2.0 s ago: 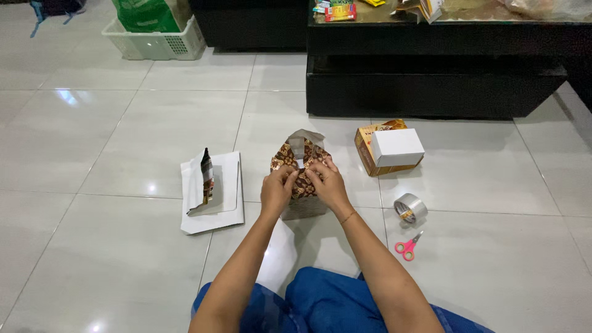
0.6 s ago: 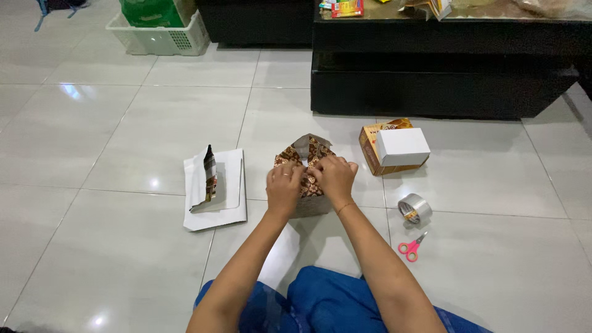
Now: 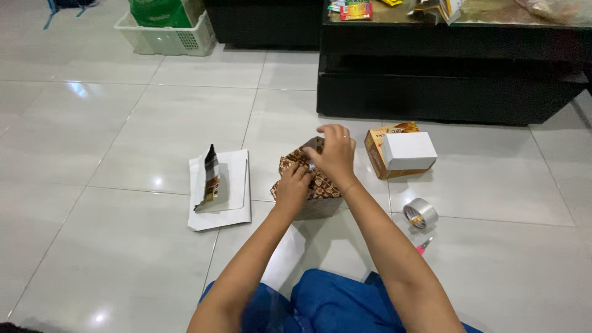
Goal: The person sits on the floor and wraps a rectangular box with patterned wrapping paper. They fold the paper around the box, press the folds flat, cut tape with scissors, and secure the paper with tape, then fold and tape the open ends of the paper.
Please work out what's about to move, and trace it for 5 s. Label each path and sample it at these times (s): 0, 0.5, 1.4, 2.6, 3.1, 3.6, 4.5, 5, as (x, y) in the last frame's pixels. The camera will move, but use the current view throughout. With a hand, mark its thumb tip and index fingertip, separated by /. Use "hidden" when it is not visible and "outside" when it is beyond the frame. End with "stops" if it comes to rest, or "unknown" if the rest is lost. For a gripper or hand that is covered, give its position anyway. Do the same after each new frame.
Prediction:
left hand: (307, 181)/(311, 172) (308, 182)/(313, 173) (308, 179)/(299, 168) (306, 177)/(291, 153) (304, 173)/(293, 153) (303, 168)/(287, 147) (301, 172)/(311, 153) (305, 171)/(297, 148)
right hand: (305, 150)/(319, 134) (292, 158)/(298, 153) (302, 144)/(303, 150) (307, 157)/(308, 154) (308, 155)/(307, 159) (328, 162)/(333, 127) (324, 159)/(324, 155) (325, 156)/(322, 154)

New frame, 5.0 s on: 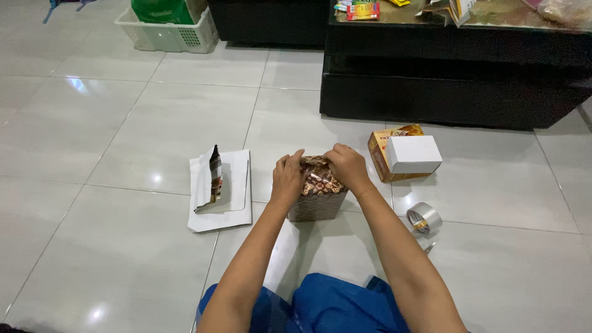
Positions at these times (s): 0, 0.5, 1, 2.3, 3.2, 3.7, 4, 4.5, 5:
box wrapped in brown patterned paper: (316, 190) (315, 189) (314, 187) (311, 185) (313, 186) (313, 189) (326, 197) (339, 204) (340, 203)
left hand: (308, 175)/(300, 151) (305, 174)/(308, 162) (310, 178)/(303, 165) (298, 174)/(297, 164) (311, 166)/(314, 146) (308, 170)/(309, 145) (320, 173)/(314, 153) (333, 187)/(323, 167) (340, 187)/(338, 166)
right hand: (329, 160)/(326, 158) (331, 169)/(327, 169) (312, 191)/(315, 167) (343, 178)/(324, 164) (327, 172)/(341, 152) (331, 169)/(337, 149) (346, 171)/(346, 154) (355, 174)/(354, 160) (349, 180)/(355, 162)

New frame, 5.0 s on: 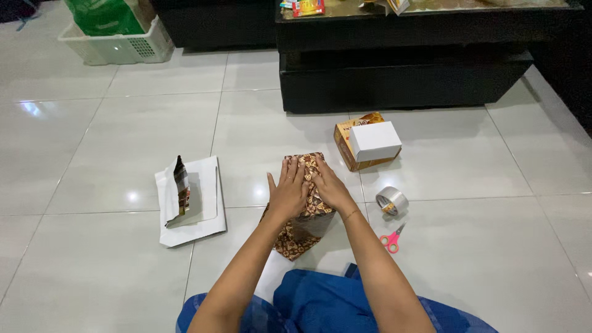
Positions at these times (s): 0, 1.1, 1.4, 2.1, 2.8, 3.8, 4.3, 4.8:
box wrapped in brown patterned paper: (308, 198) (314, 202) (318, 199) (325, 200) (327, 200) (325, 200) (321, 199) (316, 202)
small clear tape roll with yellow core: (388, 207) (388, 207) (388, 207) (388, 206) hidden hidden (371, 174) (338, 169)
left hand: (306, 182)/(301, 163) (317, 184)/(313, 164) (322, 183)/(319, 163) (331, 183)/(326, 164) (333, 183)/(328, 165) (331, 184)/(325, 165) (324, 184)/(320, 164) (318, 187)/(316, 168)
right hand: (314, 174)/(318, 156) (368, 186)/(366, 184) (387, 204)/(398, 211) (375, 206)/(394, 204) (384, 207)/(389, 203) (384, 206)/(384, 208) (361, 173)/(357, 166) (331, 171)/(326, 154)

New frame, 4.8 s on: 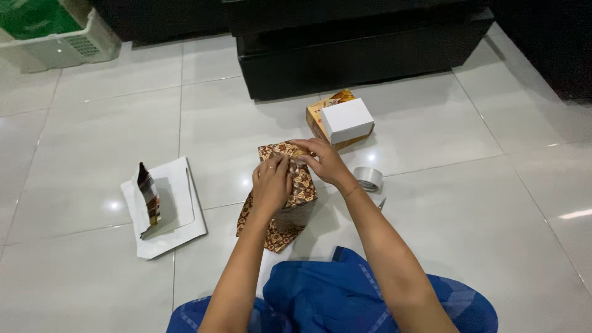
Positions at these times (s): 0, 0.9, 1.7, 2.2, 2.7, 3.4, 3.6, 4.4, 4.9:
small clear tape roll with yellow core: (300, 156) (294, 165) (303, 158) (303, 160) (306, 162) (305, 162) (306, 161) (315, 165) (315, 165)
left hand: (291, 175)/(286, 156) (285, 166)/(285, 169) (287, 167)/(282, 162) (288, 168)/(282, 169) (289, 170)/(275, 157) (305, 199)/(282, 154) (299, 197)/(288, 154) (305, 188)/(301, 159) (318, 197)/(309, 158)
right hand: (300, 157)/(292, 141) (293, 171)/(289, 156) (297, 162)/(301, 156) (297, 165)/(301, 158) (297, 166)/(304, 160) (295, 167)/(301, 162) (294, 165)/(302, 162) (338, 182)/(337, 182) (358, 216)/(369, 222)

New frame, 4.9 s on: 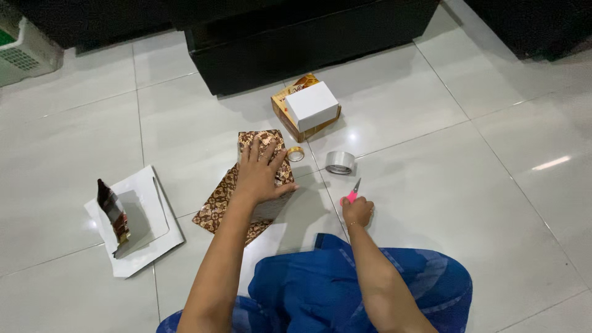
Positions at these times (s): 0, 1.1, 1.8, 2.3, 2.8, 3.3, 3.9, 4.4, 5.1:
box wrapped in brown patterned paper: (265, 179) (251, 186) (249, 185) (248, 185) (250, 178) (250, 179) (253, 182) (252, 179) (250, 176)
small clear tape roll with yellow core: (295, 154) (277, 155) (268, 145) (267, 143) (254, 128) (253, 128) (257, 127) (262, 132) (261, 131)
pink-handled scissors: (352, 194) (317, 167) (280, 187) (262, 178) (256, 160) (257, 160) (268, 162) (295, 169) (306, 201)
left hand: (298, 188)/(284, 149) (272, 158)/(272, 145) (262, 145)/(259, 143) (261, 142)/(257, 138) (251, 133)/(243, 130) (249, 133)/(242, 131) (250, 132)/(247, 131) (257, 137)/(253, 133) (256, 134)/(253, 136)
right hand: (344, 199)/(356, 203) (319, 169)/(319, 165) (293, 188)/(302, 189) (269, 180)/(293, 179) (266, 160)/(289, 156) (269, 160)/(291, 162) (274, 157)/(286, 166) (292, 176)/(309, 177) (308, 209)/(318, 207)

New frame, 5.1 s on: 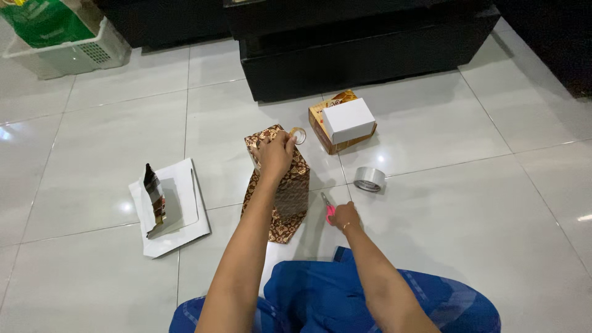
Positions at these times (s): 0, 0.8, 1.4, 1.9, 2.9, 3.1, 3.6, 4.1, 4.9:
small clear tape roll with yellow core: (298, 136) (295, 134) (295, 134) (293, 134) (299, 142) (299, 143) (325, 160) (365, 185) (363, 191)
left hand: (295, 138)/(290, 140) (291, 134)/(288, 138) (292, 136)/(293, 146) (291, 135)/(293, 147) (304, 145)/(296, 145) (304, 145)/(296, 146) (307, 155)/(296, 143) (325, 160)/(314, 144) (371, 199)/(368, 198)
right hand: (330, 220)/(340, 219) (299, 151)/(304, 137) (301, 143)/(303, 136) (299, 144)/(299, 140) (308, 142)/(309, 142) (310, 146)/(309, 145) (327, 151)/(329, 152) (369, 181)/(372, 182) (367, 189)/(370, 188)

